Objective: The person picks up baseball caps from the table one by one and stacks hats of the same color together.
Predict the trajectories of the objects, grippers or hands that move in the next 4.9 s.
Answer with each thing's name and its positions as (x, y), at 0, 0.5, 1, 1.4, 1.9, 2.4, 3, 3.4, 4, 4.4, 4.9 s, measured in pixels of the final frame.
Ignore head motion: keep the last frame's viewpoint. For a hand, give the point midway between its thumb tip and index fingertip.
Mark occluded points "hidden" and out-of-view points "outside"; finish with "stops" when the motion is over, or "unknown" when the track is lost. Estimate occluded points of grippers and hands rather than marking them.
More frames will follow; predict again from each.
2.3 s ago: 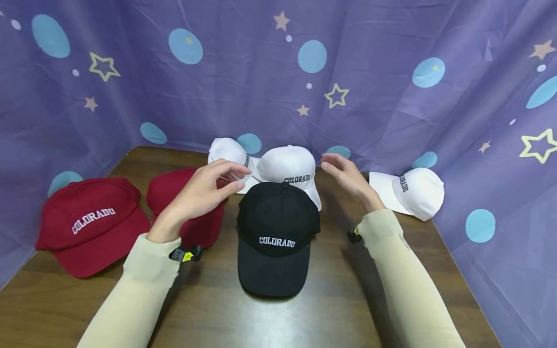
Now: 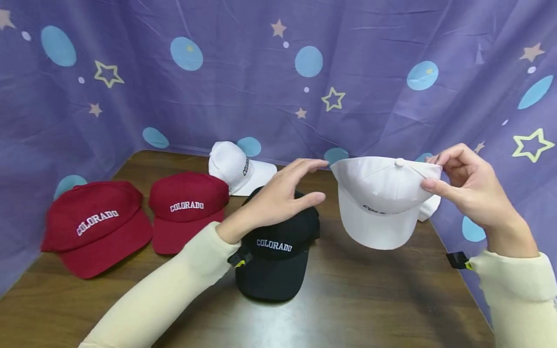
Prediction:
white baseball cap: hidden (388, 234) (384, 243) (382, 245) (376, 250) (373, 248) (370, 243) stops
white baseball cap: (430, 206) (430, 206) (430, 206) (430, 206) (430, 206) (430, 206) (430, 206) (430, 206) (430, 206) (407, 194) (405, 193)

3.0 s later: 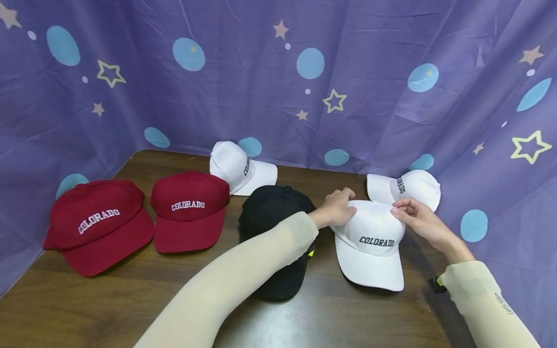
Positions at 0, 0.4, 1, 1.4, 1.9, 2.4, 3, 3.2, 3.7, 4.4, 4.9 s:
white baseball cap: (407, 188) (407, 188) (407, 188) (408, 194) (409, 194) (431, 161) (391, 180) (373, 206) (353, 249) (356, 250) (373, 232)
left hand: (348, 200) (346, 196) (331, 180) (291, 183) (262, 194) (259, 188) (279, 176) (292, 172) (325, 195) (328, 213) (344, 188)
right hand: (387, 208) (391, 203) (432, 191) (432, 196) (419, 187) (451, 155) (438, 160) (420, 177) (391, 215) (393, 218) (405, 197)

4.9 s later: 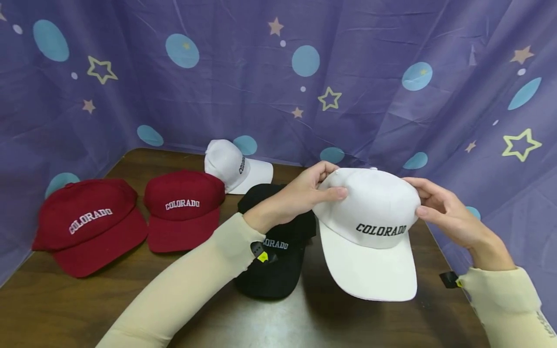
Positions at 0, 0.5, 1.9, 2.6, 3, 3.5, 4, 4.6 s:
white baseball cap: (368, 230) (383, 235) (370, 242) (371, 236) (371, 232) stops
left hand: (339, 186) (352, 196) (343, 204) (341, 204) (340, 202) (332, 184) (272, 145) (211, 143)
right hand: (400, 195) (406, 204) (389, 218) (388, 215) (389, 212) (402, 205) (401, 192) (352, 195)

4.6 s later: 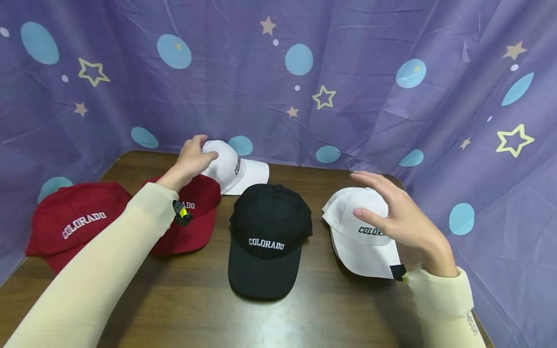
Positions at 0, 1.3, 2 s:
white baseball cap: (232, 168) (241, 156) hidden
left hand: (205, 144) (228, 146) unknown
right hand: (347, 194) (313, 211) unknown

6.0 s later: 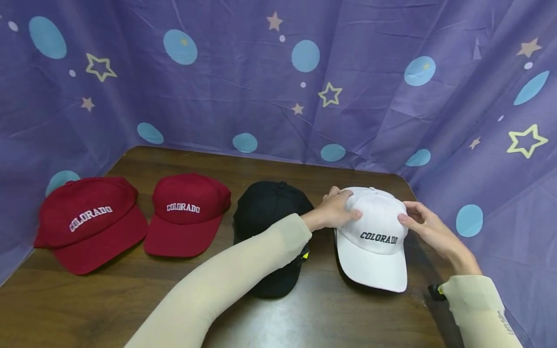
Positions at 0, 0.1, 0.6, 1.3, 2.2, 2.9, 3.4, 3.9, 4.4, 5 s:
left hand: (350, 202) (350, 202) (353, 202) (346, 194) (216, 160) (167, 175) (163, 186) (158, 186) stops
right hand: (393, 211) (393, 211) (397, 210) (392, 198) (313, 191) (272, 197) (250, 203) (212, 199) (199, 192) (196, 196)

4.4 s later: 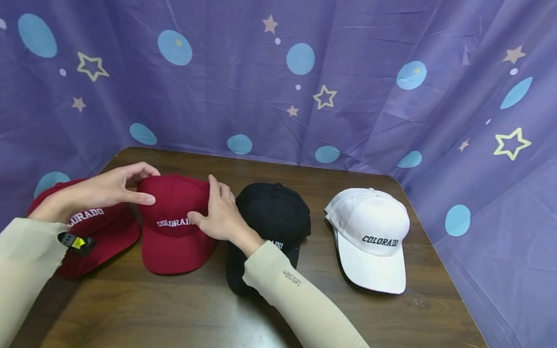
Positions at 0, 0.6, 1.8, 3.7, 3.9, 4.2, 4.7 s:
red baseball cap: (88, 225) (88, 225) (88, 225) hidden (72, 224) (86, 217) (157, 263)
left hand: (151, 190) (153, 187) (145, 177) unknown
right hand: (194, 194) (191, 197) (192, 200) (213, 199) (207, 196) (199, 192) (170, 221)

